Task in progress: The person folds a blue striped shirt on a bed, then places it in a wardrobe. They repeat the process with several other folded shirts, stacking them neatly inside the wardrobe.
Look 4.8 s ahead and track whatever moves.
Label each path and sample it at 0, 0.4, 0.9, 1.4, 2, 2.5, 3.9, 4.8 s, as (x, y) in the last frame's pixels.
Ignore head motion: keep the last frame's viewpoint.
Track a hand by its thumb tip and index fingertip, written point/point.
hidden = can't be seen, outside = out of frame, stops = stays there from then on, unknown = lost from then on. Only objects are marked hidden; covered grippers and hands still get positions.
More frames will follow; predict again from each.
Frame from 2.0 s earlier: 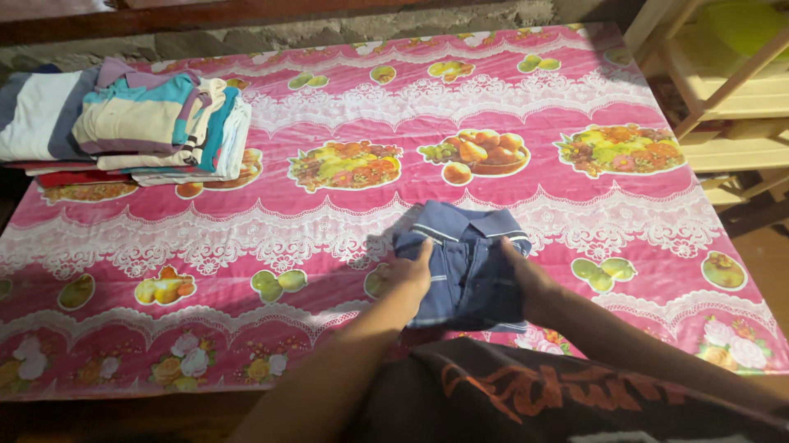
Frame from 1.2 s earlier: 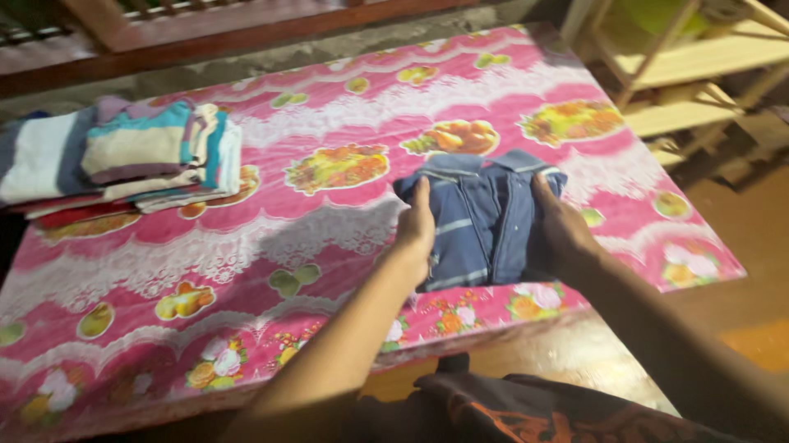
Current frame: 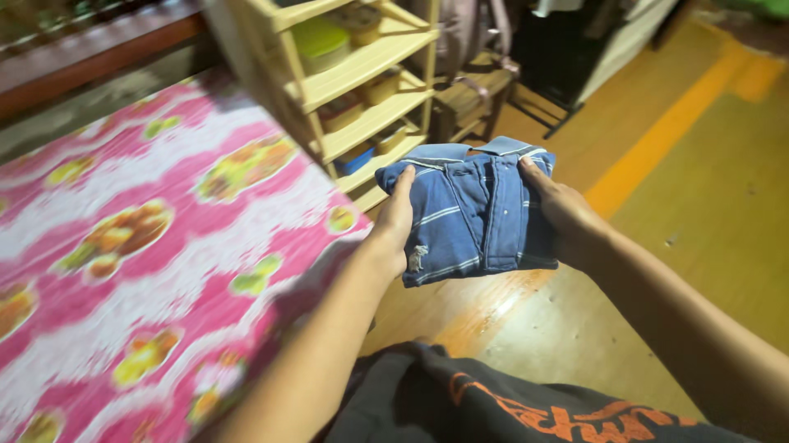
blue striped polo shirt: (469, 213) (547, 123) (637, 27) outside outside outside outside outside
left hand: (410, 167)/(441, 186) (506, 75)/(524, 104) outside/(619, 13) outside outside outside outside outside
right hand: (524, 163)/(501, 186) (602, 78)/(572, 102) outside/(662, 10) outside outside outside outside outside

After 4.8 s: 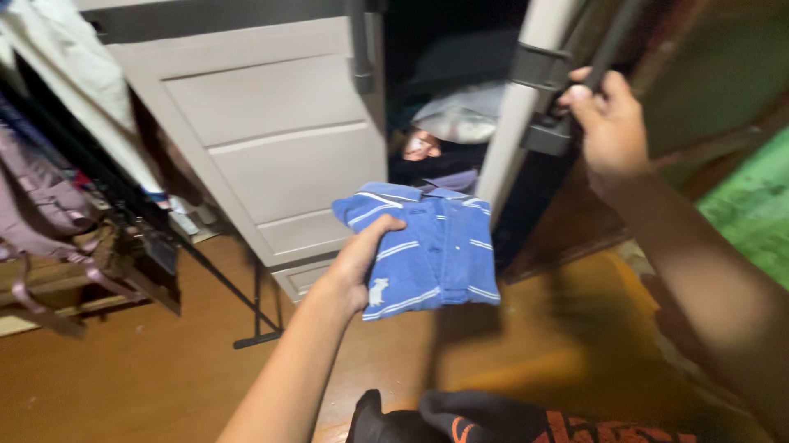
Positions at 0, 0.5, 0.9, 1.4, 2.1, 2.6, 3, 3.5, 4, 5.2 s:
blue striped polo shirt: (428, 250) (511, 265) (490, 230) (467, 172) (472, 152) (479, 150) (470, 153) (468, 145) (471, 153) (282, 51)
right white wardrobe door: (533, 105) (647, 131) (648, 119) (648, 119) (648, 119) (648, 119) (648, 119) (648, 119) (648, 119) hidden
left white wardrobe door: (265, 129) (265, 129) (265, 129) (265, 129) (218, 90) (332, 75) (350, 68) (329, 63) outside outside
left hand: (404, 219)/(420, 225) (489, 230)/(495, 233) (471, 193)/(484, 206) (393, 118)/(411, 140) (337, 55)/(311, 61) (361, 83)/(359, 102) (316, 76)/(311, 90) (314, 119)/(307, 131) (347, 169)/(373, 192) (249, 38)/(265, 57)
right hand: (574, 92)/(574, 80) (766, 110)/(773, 87) (595, 207)/(542, 234) (499, 161)/(478, 158) (503, 138)/(485, 136) (509, 138)/(489, 137) (503, 144)/(482, 142) (499, 135)/(475, 131) (502, 144)/(481, 140) (325, 39)/(314, 39)

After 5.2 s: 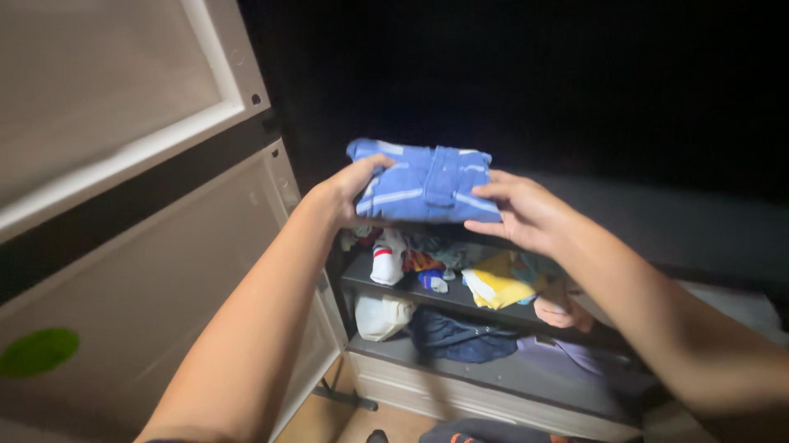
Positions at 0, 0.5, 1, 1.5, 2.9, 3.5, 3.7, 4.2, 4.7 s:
blue striped polo shirt: (423, 182) (400, 157) (404, 154) (406, 157) (406, 157) hidden hidden hidden hidden
left hand: (393, 160)/(405, 177) (377, 155)/(358, 145) (374, 155)/(357, 143) (375, 176)/(341, 166) outside outside outside outside outside
right hand: (478, 188)/(466, 176) (433, 177)/(436, 146) (435, 178)/(444, 151) (460, 202)/(460, 190) outside outside outside outside outside

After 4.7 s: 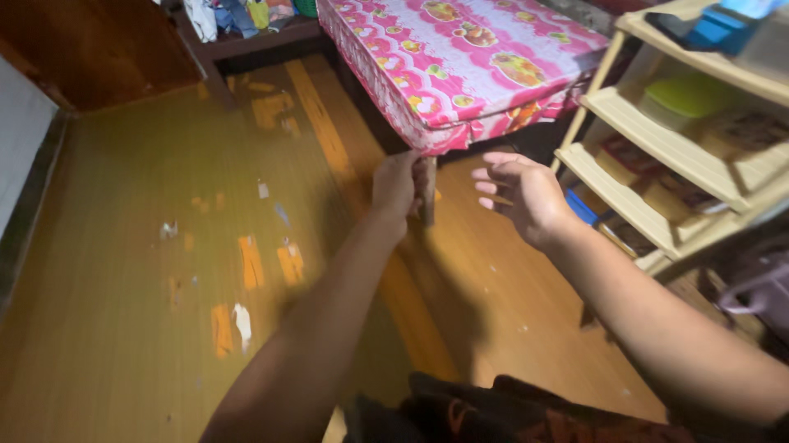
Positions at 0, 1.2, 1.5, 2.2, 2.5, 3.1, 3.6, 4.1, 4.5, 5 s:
left hand: (417, 153)/(421, 167) outside/(330, 4) outside outside outside outside outside outside outside outside
right hand: (498, 169)/(487, 159) outside outside outside outside outside outside outside outside outside

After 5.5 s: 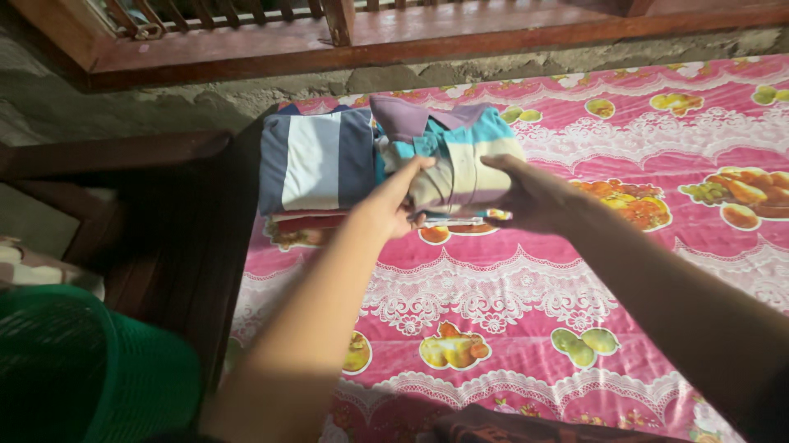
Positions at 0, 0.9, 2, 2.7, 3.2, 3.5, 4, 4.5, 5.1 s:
folded shirts with purple, teal and cream polo on top: (451, 160) (697, 350) outside outside outside outside outside outside outside
left hand: (432, 162)/(431, 177) (723, 386)/(667, 352) outside outside outside outside outside outside outside
right hand: (488, 161)/(471, 169) outside/(740, 356) outside outside outside outside outside unknown

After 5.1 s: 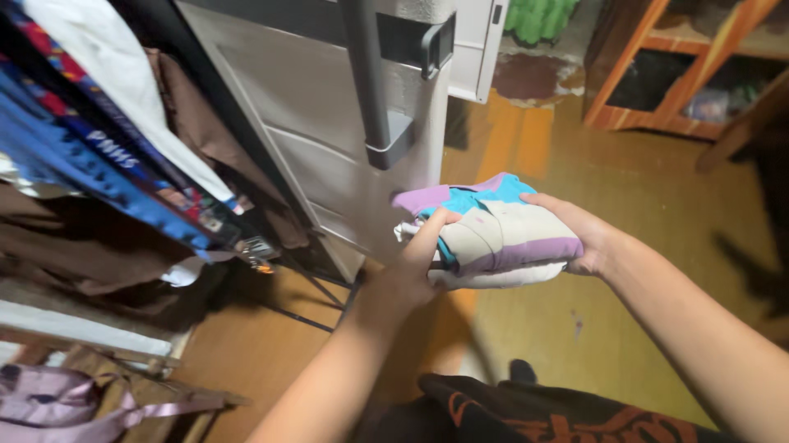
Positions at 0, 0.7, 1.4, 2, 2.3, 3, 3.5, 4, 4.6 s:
folded shirts with purple, teal and cream polo on top: (496, 231) (575, 101) (524, 15) outside outside outside outside outside outside
left hand: (458, 214)/(476, 223) (544, 89)/(556, 101) outside/(511, 11) outside outside outside outside outside outside/(155, 19)
right hand: (523, 197)/(500, 212) (586, 68)/(566, 93) outside/(522, 13) outside outside outside outside outside outside

